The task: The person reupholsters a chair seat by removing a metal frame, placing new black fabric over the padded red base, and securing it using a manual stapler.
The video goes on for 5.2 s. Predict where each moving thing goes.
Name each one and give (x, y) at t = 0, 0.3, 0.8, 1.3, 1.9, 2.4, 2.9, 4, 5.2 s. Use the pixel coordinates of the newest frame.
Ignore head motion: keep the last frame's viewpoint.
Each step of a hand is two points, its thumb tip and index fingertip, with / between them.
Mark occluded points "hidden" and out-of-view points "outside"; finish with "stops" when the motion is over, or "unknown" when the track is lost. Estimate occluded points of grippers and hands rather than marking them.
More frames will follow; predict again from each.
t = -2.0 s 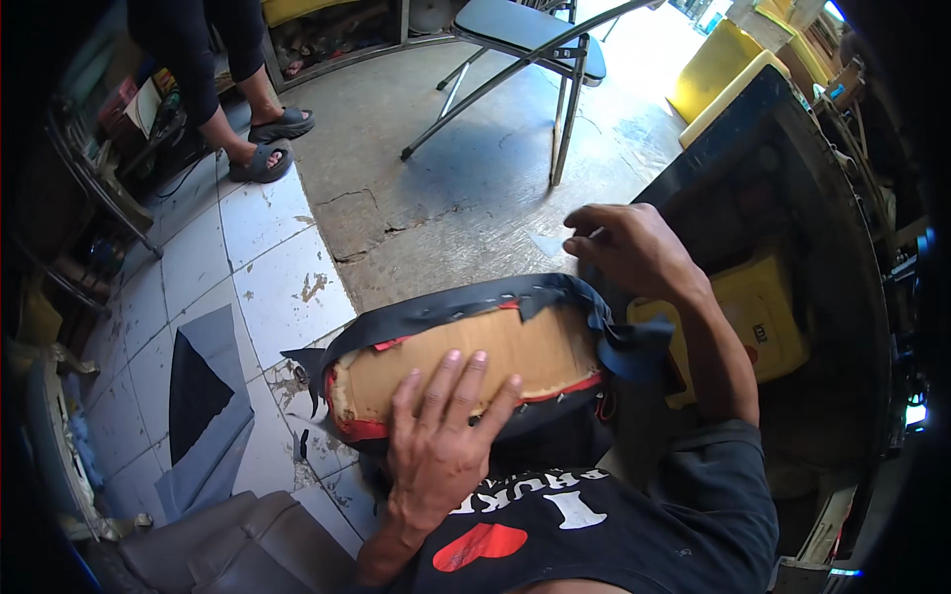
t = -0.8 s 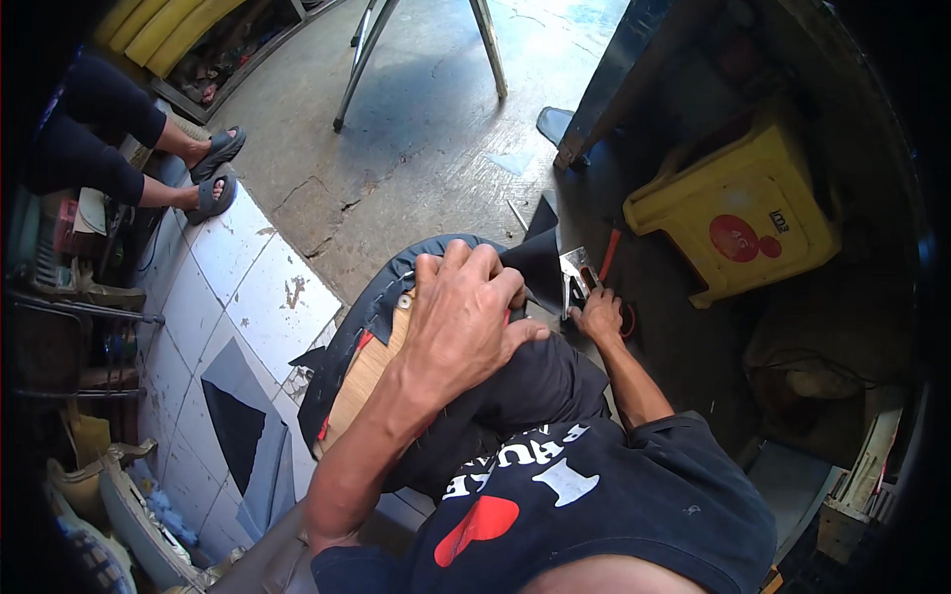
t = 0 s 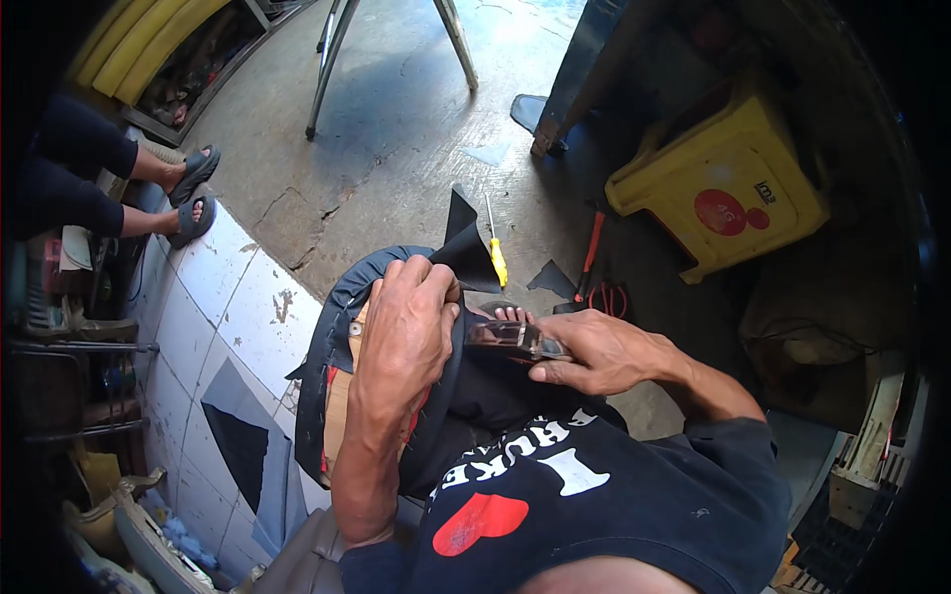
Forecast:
wooden seat pad with black fabric cover: (379, 364) (374, 362) (378, 356) (396, 361) (418, 336) (403, 358) (393, 370) (388, 392) (406, 371)
metal staple gun: (517, 340) (509, 329) (505, 350) (556, 300) (545, 309) (545, 333) (518, 331) (509, 393) (518, 334)
left hand: (451, 308)/(451, 296) (456, 303)/(456, 291) (463, 304)/(463, 289) (499, 305)/(492, 211) (454, 260)/(440, 232) (475, 330)/(466, 308) (461, 321)/(465, 305) (453, 321)/(463, 301) (452, 311)/(455, 299)
right hand: (537, 373)/(534, 344) (514, 361)/(520, 338) (519, 384)/(526, 363) (558, 334)/(550, 316) (547, 338)/(555, 327) (562, 372)/(549, 334) (539, 361)/(543, 341) (531, 417)/(536, 389) (548, 360)/(540, 332)

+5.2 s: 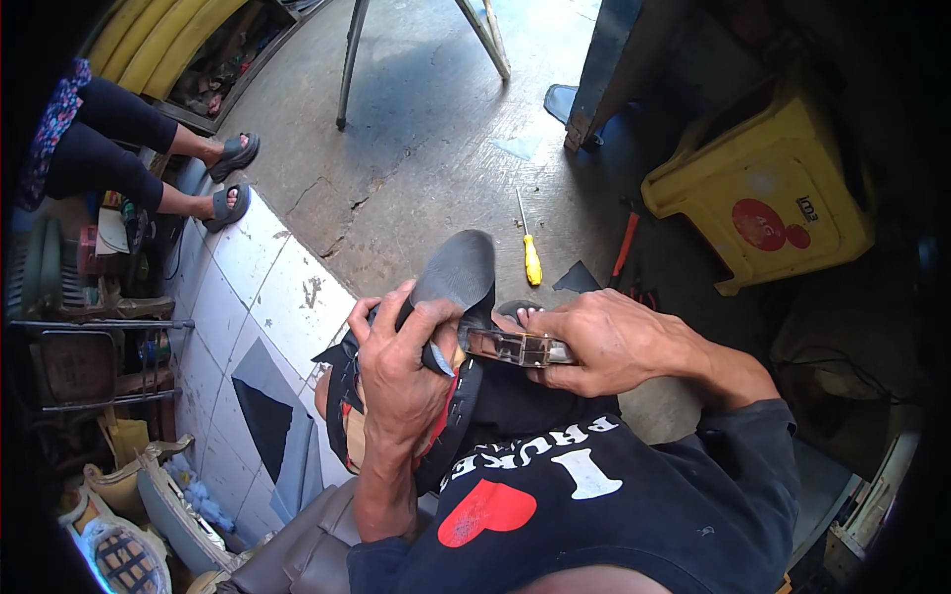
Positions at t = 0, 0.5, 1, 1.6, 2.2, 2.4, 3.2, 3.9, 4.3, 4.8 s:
metal staple gun: (517, 347) (514, 335) (570, 314) (580, 301) (581, 297) (577, 287) (544, 370) (545, 358) (534, 342) (535, 333)
left hand: (450, 321)/(450, 312) (445, 327)/(421, 267) (475, 349)/(466, 327) (442, 389)/(459, 365) (481, 404)/(470, 376) (467, 404)/(458, 387) (460, 421)/(461, 404) (462, 414)/(466, 394) (469, 421)/(479, 396) (468, 422)/(479, 393)
right hand: (544, 378)/(542, 346) (539, 365)/(541, 342) (580, 350)/(592, 331) (575, 322)/(590, 313) (577, 321)/(593, 312) (574, 325)/(578, 307) (565, 386)/(559, 340) (559, 377)/(556, 333) (561, 349)/(550, 305) (555, 334)/(553, 296)

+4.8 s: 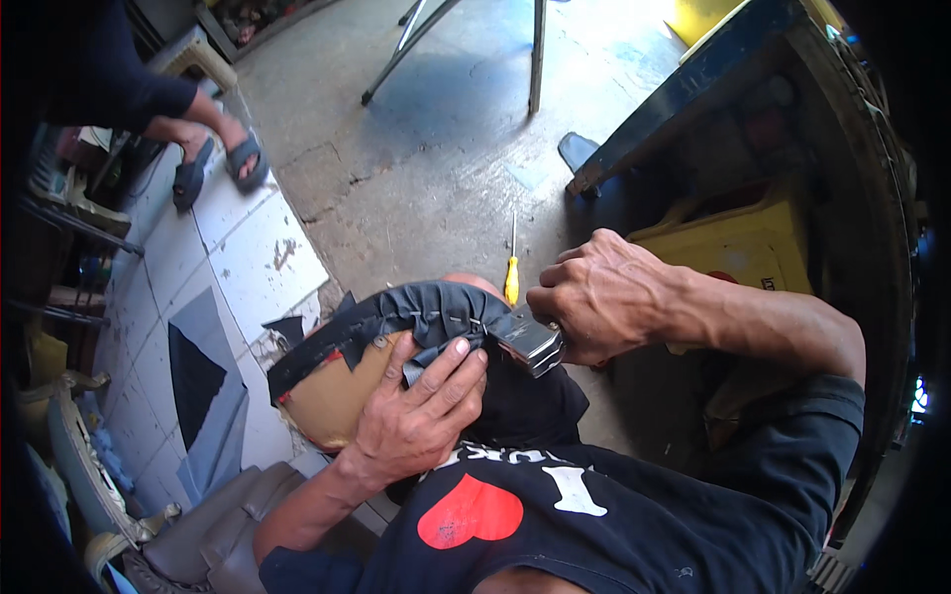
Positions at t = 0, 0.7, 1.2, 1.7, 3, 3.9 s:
wooden seat pad with black fabric cover: (386, 362) (400, 353) (391, 350) (406, 347) (402, 349) (408, 343)
metal staple gun: (530, 340) (533, 373) (582, 302) hidden hidden (572, 342)
left hand: (455, 413)/(476, 385) (456, 397)/(474, 368) (435, 406)/(463, 361) (452, 397)/(478, 359) (465, 397)/(494, 358) (468, 392)/(494, 350)
right hand: (563, 340)/(567, 306) (554, 382)/(557, 345) (577, 329)/(582, 317) (528, 314)/(525, 300) (528, 315)/(533, 305) (572, 272)/(576, 268)

